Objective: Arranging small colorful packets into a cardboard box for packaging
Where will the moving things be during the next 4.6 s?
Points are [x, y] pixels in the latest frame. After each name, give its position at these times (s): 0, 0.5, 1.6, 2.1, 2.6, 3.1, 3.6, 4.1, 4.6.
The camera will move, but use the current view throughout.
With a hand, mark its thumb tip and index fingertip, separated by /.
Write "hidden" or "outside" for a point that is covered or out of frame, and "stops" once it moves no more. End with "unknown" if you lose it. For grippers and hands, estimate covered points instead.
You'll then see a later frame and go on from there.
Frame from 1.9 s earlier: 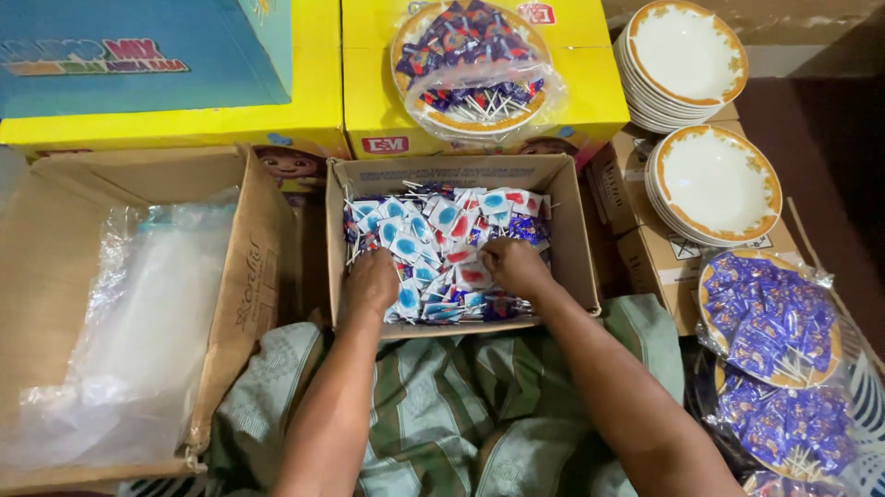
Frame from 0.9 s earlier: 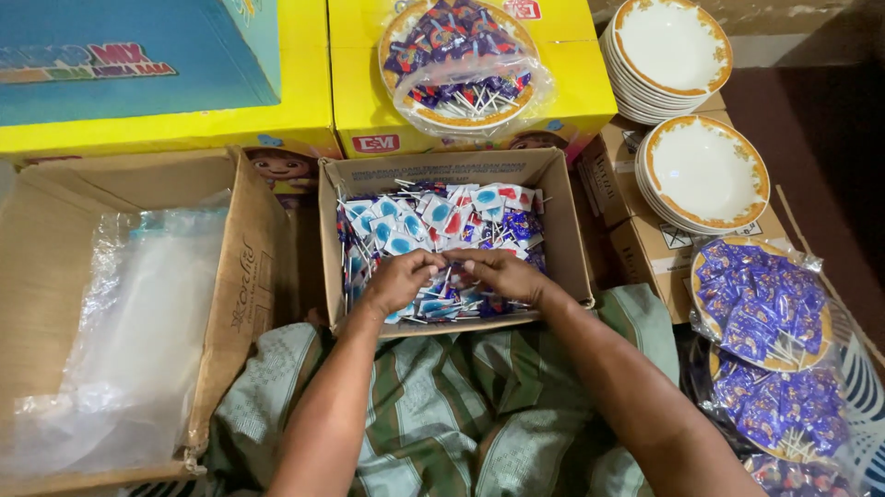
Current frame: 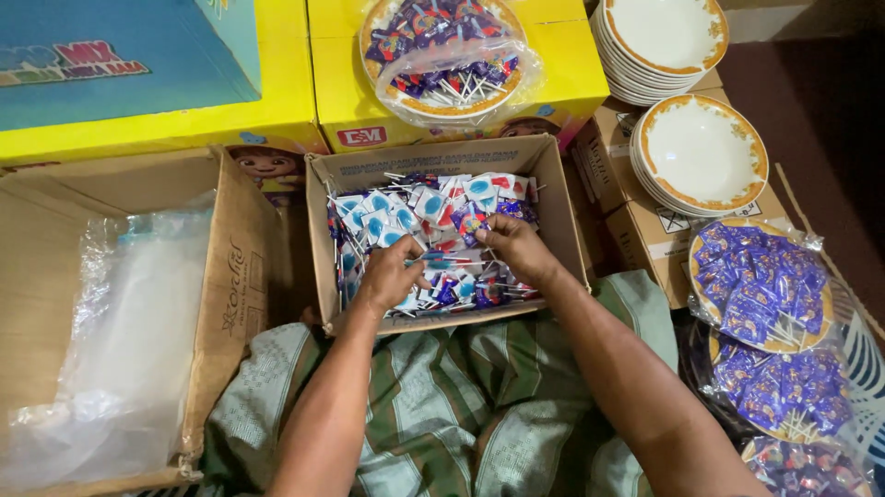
bunch of purple-wrapped lollipops: [470, 226] [449, 256] [461, 234] [460, 226] [456, 227] [447, 245] [446, 248] [445, 248] [434, 255]
left hand: [425, 269]/[427, 263] [428, 269]/[425, 269] [409, 299]/[414, 296] [403, 248]/[401, 241] [416, 261]/[407, 231] [431, 272]/[426, 259] [427, 273]/[423, 260] [425, 278]/[426, 258] [409, 252]/[411, 246]
right hand: [474, 234]/[477, 236] [458, 260]/[462, 259] [475, 230]/[476, 240] [479, 226]/[479, 233] [481, 226]/[481, 233] [461, 246]/[464, 252] [462, 251]/[466, 260] [466, 250]/[472, 256] [461, 264]/[470, 271]

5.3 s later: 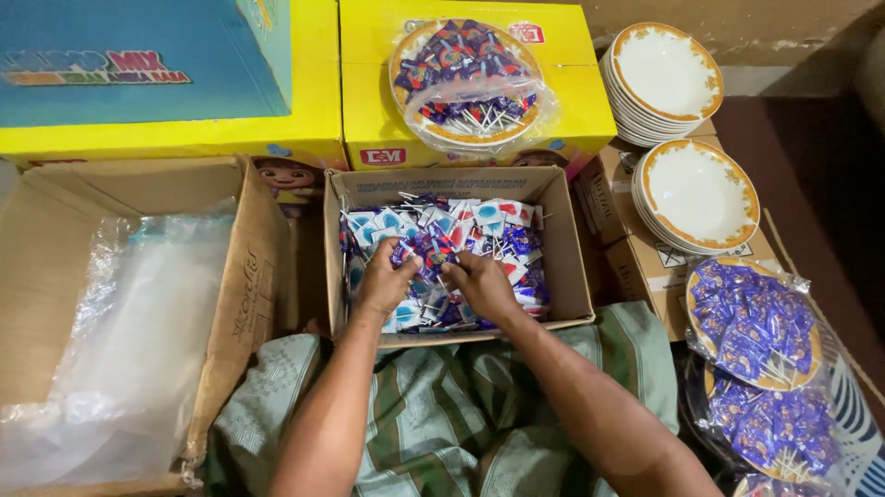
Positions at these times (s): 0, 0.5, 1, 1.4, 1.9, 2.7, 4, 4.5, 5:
bunch of purple-wrapped lollipops: [430, 253] [423, 260] [421, 262] [423, 266] [424, 263] [505, 159] [464, 102] hidden hidden
left hand: [416, 261]/[404, 245] [426, 265]/[419, 247] [416, 255]/[409, 250] [420, 259]/[410, 250] [417, 257]/[406, 246] [427, 253]/[419, 248] [447, 291]/[433, 283] [430, 280]/[417, 278] [387, 280]/[383, 270]
right hand: [440, 268]/[446, 281] [439, 275]/[448, 291] [434, 279]/[430, 296] [434, 296]/[442, 302] [445, 281]/[438, 292] [526, 176]/[517, 195] [423, 138]/[436, 100] [465, 157]/[463, 124] [457, 272]/[447, 256]

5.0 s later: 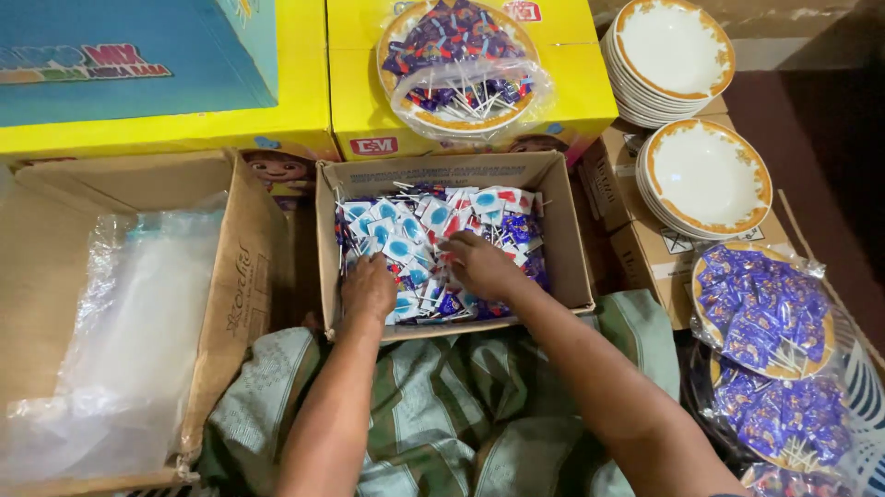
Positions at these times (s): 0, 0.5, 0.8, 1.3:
left hand: [381, 273]/[379, 263] [402, 307]/[400, 302] [407, 289]/[408, 293] [422, 260]/[419, 262]
right hand: [452, 265]/[441, 248] [418, 282]/[427, 274] [424, 280]/[425, 278] [444, 255]/[448, 260]

